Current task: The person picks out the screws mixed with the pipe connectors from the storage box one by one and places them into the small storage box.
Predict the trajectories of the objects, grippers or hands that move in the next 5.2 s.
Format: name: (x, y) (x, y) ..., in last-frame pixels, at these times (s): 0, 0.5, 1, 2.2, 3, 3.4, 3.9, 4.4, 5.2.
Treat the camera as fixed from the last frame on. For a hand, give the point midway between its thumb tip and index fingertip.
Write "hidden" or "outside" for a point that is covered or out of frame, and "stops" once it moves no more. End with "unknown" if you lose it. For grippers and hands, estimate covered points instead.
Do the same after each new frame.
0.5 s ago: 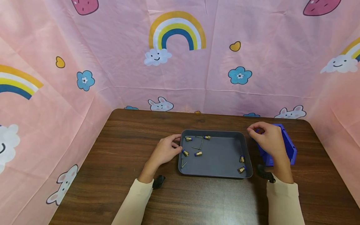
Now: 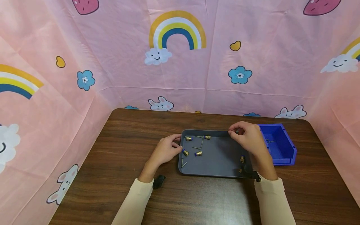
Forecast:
thin metal screw: (201, 144) (201, 144) (201, 144) (201, 147) (205, 141) (210, 140) (216, 138) (224, 136) (243, 134)
right hand: (223, 131) (207, 133) (199, 137) (198, 146) (202, 142) (208, 140) (215, 139) (222, 138) (240, 135)

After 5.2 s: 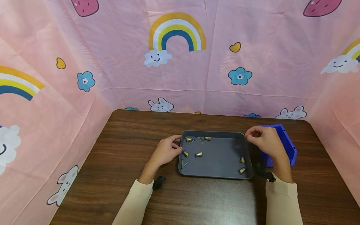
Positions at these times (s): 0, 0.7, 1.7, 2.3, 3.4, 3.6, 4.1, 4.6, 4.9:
thin metal screw: (243, 134) (262, 132) (272, 132) hidden hidden hidden hidden hidden hidden
right hand: (241, 136) (260, 134) (271, 134) (266, 131) (229, 133) (223, 134) (203, 141) (188, 151) (184, 155)

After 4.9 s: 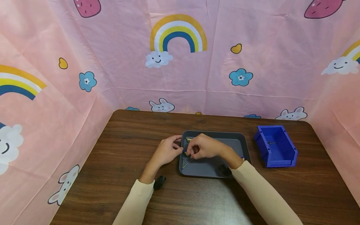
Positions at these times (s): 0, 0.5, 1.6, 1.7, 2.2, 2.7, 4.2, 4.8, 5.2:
thin metal screw: (185, 165) (185, 165) (186, 166) (186, 166) (188, 163) (191, 155) (225, 139) (247, 135) (266, 132)
right hand: (185, 155) (182, 160) (182, 164) (183, 164) (186, 160) (190, 153) (223, 141) (246, 137) (264, 134)

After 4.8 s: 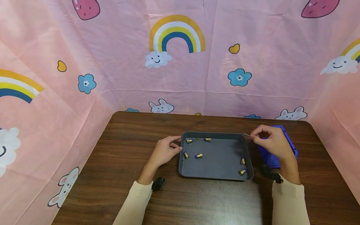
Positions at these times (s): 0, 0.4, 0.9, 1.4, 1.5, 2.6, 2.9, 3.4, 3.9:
thin metal screw: (247, 135) (265, 132) (273, 134) (274, 135) (274, 135) hidden hidden hidden hidden
right hand: (245, 136) (263, 134) (273, 135) (274, 135) (275, 135) (265, 130) (255, 129) (236, 132) (218, 136)

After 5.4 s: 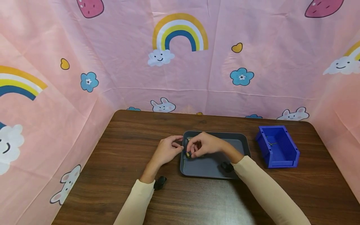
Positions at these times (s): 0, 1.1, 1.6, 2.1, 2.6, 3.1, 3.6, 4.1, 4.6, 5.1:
thin metal screw: (184, 163) (188, 161) (190, 161) (192, 162) (193, 158) (193, 151) (199, 138) (210, 131) (225, 126) (238, 125)
right hand: (185, 154) (181, 161) (183, 161) (187, 161) (189, 156) (192, 150) (196, 138) (207, 132) (221, 127) (235, 127)

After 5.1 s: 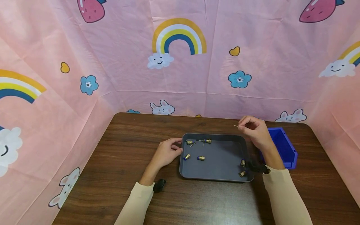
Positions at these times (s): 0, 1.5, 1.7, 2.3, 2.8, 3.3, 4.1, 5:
thin metal screw: (236, 126) (266, 130) (267, 132) (270, 133) (272, 134) hidden hidden hidden
right hand: (233, 128) (263, 132) (264, 133) (268, 134) (271, 134) (270, 134) (269, 134) (259, 129)

